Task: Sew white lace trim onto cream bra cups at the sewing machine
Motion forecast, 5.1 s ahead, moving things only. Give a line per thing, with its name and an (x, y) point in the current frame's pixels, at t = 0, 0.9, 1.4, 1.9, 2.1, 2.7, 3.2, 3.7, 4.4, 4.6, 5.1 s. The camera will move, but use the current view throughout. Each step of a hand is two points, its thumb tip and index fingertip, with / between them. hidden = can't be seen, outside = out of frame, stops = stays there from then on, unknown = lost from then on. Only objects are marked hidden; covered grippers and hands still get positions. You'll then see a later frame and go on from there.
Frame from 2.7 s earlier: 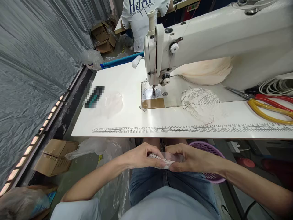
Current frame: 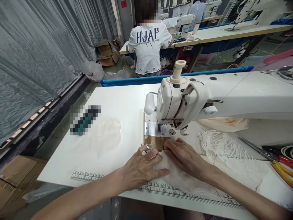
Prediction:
white lace and mesh cup piece: (176, 175) (171, 156) (168, 134) (166, 135) (163, 133) (163, 133) (163, 133) (163, 131) (187, 195) outside outside
left hand: (156, 169)/(169, 170) (153, 151)/(167, 152) (151, 134)/(164, 130) (153, 132)/(161, 131) (157, 133)/(161, 134) (154, 135)/(160, 137) (156, 136)/(163, 135) (151, 133)/(159, 129) (168, 193)/(160, 179) outside/(170, 217) outside
right hand: (168, 148)/(168, 154) (169, 152)/(167, 144) unknown

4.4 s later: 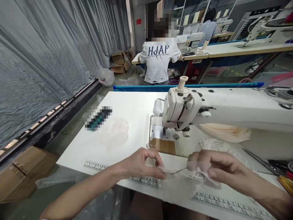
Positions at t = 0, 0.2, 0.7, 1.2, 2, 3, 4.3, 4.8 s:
white lace and mesh cup piece: (185, 183) outside outside outside outside outside outside (157, 156)
left hand: (169, 180)/(163, 172) (178, 212)/(170, 199) outside outside outside outside (162, 200)/(158, 204) (165, 141)/(163, 144)
right hand: (208, 167)/(202, 178) outside/(187, 208) outside outside outside/(172, 215) outside outside (182, 152)/(171, 150)

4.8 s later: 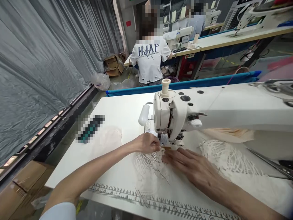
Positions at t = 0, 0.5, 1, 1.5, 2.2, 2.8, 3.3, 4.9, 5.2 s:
white lace and mesh cup piece: (151, 168) (151, 155) (154, 151) (153, 147) (152, 139) (153, 137) (148, 134) outside outside
left hand: (160, 149)/(158, 152) (151, 133)/(153, 138) (156, 148)/(160, 148) (155, 145)/(155, 147) (154, 146)/(159, 151) (154, 147)/(158, 153) (152, 134)/(152, 138) outside outside
right hand: (178, 162)/(165, 159) (174, 161)/(160, 156) (173, 160)/(166, 160) (170, 160)/(162, 156) (169, 161)/(162, 155) (168, 163)/(161, 155) (166, 162)/(160, 154) unknown

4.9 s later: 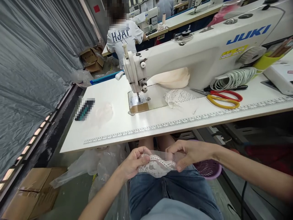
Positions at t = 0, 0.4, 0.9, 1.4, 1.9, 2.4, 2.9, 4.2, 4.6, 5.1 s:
white lace and mesh cup piece: (157, 166) (158, 168) (157, 167) (156, 167) (155, 166) (150, 161) (132, 166) (142, 174) (143, 174) (144, 173)
white lace and mesh cup piece: (182, 100) (182, 100) (182, 100) (170, 121) (170, 176) (161, 170) (137, 167) (146, 177) (147, 177) (149, 176)
left hand: (149, 158)/(150, 158) (140, 158)/(141, 155) unknown
right hand: (178, 172)/(173, 169) (183, 153)/(167, 160) (187, 147)/(179, 147) (166, 137)/(160, 122) (154, 152)/(158, 159) (150, 150)/(152, 153) (143, 157)/(139, 155) (149, 176)/(151, 173) (149, 173)/(151, 177) (149, 172)/(152, 176)

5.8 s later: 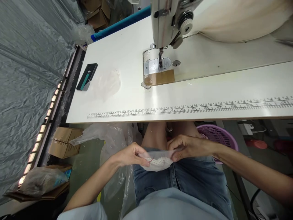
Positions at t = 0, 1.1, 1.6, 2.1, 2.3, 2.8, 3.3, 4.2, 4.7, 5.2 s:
white lace and mesh cup piece: (157, 161) (158, 162) (165, 160) (167, 155) (167, 156) (167, 156) (165, 159) (154, 151) (112, 81) (121, 82)
white lace and mesh cup piece: (160, 163) (160, 164) (166, 160) (168, 155) (169, 156) (169, 157) (169, 159) (163, 151) (221, 146) (211, 155)
left hand: (151, 167)/(153, 163) (152, 168)/(155, 163) (160, 164)/(162, 159) (161, 162)/(161, 152) (162, 162)/(163, 151) (166, 160)/(166, 153) (165, 161)/(164, 158) (163, 137)/(151, 146) (134, 70)/(131, 68) (211, 150)/(197, 142)
right hand: (174, 162)/(170, 162) (169, 165)/(170, 167) (171, 163)/(171, 165) (173, 157)/(177, 160) (173, 157)/(177, 160) (173, 159)/(177, 161) (174, 163)/(175, 166) (182, 139)/(179, 146) (236, 117)/(220, 128) (232, 142)/(229, 153)

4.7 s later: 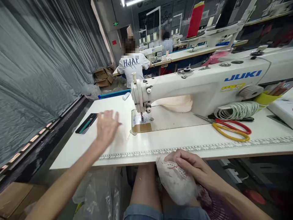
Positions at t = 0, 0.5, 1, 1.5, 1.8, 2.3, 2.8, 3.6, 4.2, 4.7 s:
white lace and mesh cup piece: (109, 127) (115, 128) stops
white lace and mesh cup piece: (175, 179) (175, 191) (171, 188) (176, 184) (178, 194) (179, 190) (177, 186) (184, 191) (183, 194) (186, 198)
left hand: (125, 125)/(124, 123) (173, 184)/(169, 181) (176, 185)/(172, 185) (182, 184)/(175, 187) (185, 190)/(179, 192) (184, 184)/(175, 186) (182, 183)/(174, 185) (188, 184)/(177, 188) (189, 186)/(178, 189) (190, 191)/(181, 196)
right hand: (175, 157)/(175, 166) (181, 175)/(185, 186) (184, 186)/(178, 185) (190, 186)/(191, 194) (196, 193)/(199, 203) (194, 178)/(194, 186) (191, 183)/(192, 191) (195, 206)/(197, 197) (197, 191)/(196, 197) (203, 205)/(191, 182)

